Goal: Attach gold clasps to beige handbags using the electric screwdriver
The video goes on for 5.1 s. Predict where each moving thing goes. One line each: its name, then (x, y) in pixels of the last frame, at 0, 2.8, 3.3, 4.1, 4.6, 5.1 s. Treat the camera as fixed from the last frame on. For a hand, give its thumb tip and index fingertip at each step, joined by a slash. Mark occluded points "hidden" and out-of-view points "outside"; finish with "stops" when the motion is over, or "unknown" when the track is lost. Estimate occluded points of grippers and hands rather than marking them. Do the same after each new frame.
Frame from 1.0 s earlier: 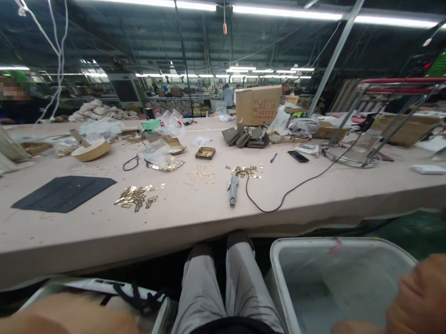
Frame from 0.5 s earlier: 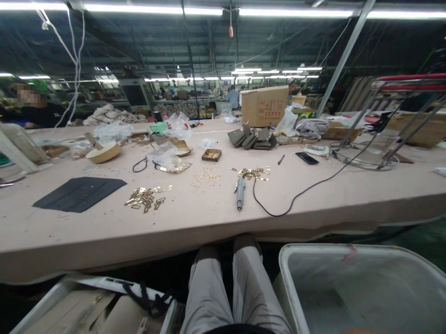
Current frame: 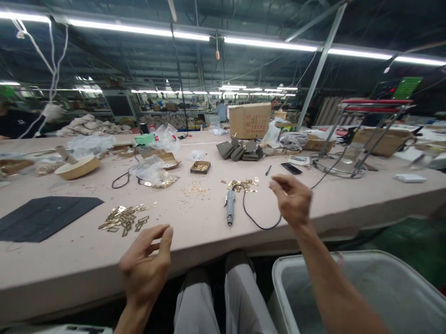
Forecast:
beige handbag: hidden outside outside (228, 324) (218, 326) (207, 327)
gold clasp plate: (255, 190) (255, 190) (255, 190) (255, 190) (256, 194) (250, 229)
left hand: (173, 232)/(171, 229) outside (206, 306)/(205, 297) unknown

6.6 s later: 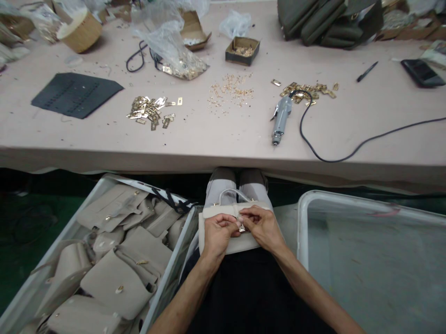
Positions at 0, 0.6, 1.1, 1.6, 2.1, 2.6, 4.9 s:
beige handbag: (236, 232) (238, 236) (241, 239) (245, 243) (246, 243) (247, 243) (216, 218)
gold clasp plate: (241, 226) (241, 219) (242, 215) (245, 215) (249, 215) (248, 215) (225, 208)
left hand: (242, 223)/(236, 223) (243, 220)/(242, 215) (246, 215)/(246, 215) (251, 217)/(250, 219) (251, 220)/(247, 217) (249, 218)/(240, 217) (222, 211)/(221, 211)
right hand: (241, 218)/(240, 216) (247, 218)/(243, 220) (245, 215)/(241, 216) (247, 211)/(249, 215) (249, 207)/(251, 212) (249, 205)/(250, 210) (159, 138)/(161, 138)

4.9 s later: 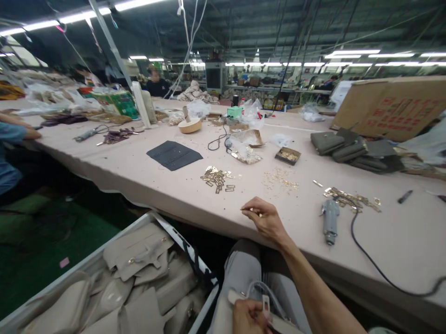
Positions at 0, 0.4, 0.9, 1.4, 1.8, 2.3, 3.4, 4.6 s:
beige handbag: (259, 317) outside outside outside outside outside outside outside
gold clasp plate: (266, 304) (276, 310) (286, 312) (288, 313) (287, 316) (289, 319) (290, 321) (292, 325)
gold clasp backing frame: (252, 212) (297, 315) (296, 312) (297, 316) (292, 317) (292, 320) (291, 321) (293, 326)
left hand: (270, 309)/(265, 307) (282, 316)/(281, 317) (290, 317)/(289, 312) (291, 320)/(290, 309) (291, 323)/(291, 312) (295, 327)/(295, 317) (296, 330)/(295, 317) outside/(295, 318)
right hand: (243, 211)/(242, 211) (299, 315)/(296, 314) (298, 307)/(295, 307) (300, 311)/(295, 308) (297, 310)/(293, 309) (295, 312)/(291, 309) (295, 317)/(289, 308) (295, 317)/(291, 311)

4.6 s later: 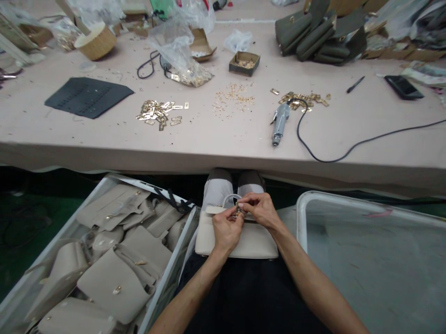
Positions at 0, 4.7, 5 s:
grey electric screwdriver: (280, 123) (280, 125) (279, 180)
gold clasp plate: (239, 211) (231, 207) (232, 211)
gold clasp backing frame: (240, 211) (231, 207) (232, 211)
left hand: (245, 213)/(243, 206) (235, 208)/(237, 213) (234, 210)/(238, 215)
right hand: (240, 205)/(238, 203) (278, 110)/(280, 115) (272, 171)/(275, 173)

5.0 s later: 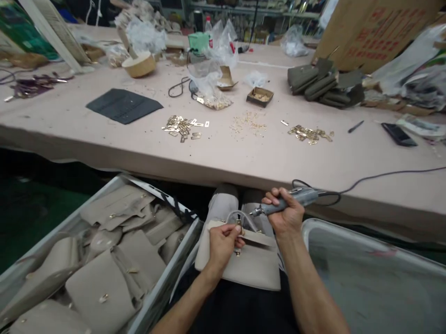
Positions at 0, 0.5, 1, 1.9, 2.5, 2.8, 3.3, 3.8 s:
grey electric screwdriver: (287, 201) (281, 209) (282, 209) (286, 211) (287, 213) (287, 214) (281, 212) (270, 213)
left hand: (241, 225)/(244, 230) (243, 226)/(244, 231) (244, 224)/(245, 230) (243, 225)/(244, 231) (244, 226)/(245, 232) (243, 226)/(245, 232) (246, 230)/(245, 231) (245, 230)/(245, 239)
right hand: (281, 192)/(284, 195) (276, 199)/(279, 201) (277, 200)/(279, 202) (276, 202)/(279, 203) (272, 205)/(275, 209) (270, 206)/(273, 210) (259, 207)/(263, 215) (247, 213)/(251, 219)

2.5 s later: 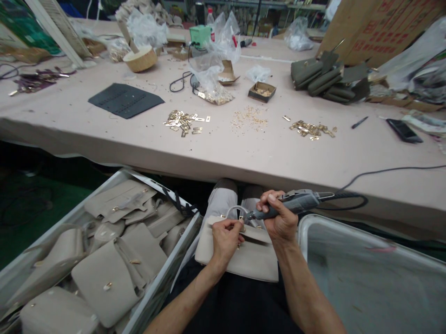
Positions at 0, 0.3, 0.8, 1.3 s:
grey electric screwdriver: (286, 206) (285, 207) (280, 205) (269, 206)
right hand: (271, 198)/(274, 202) (269, 199)/(272, 203) (258, 200)/(262, 208) (246, 205)/(251, 212)

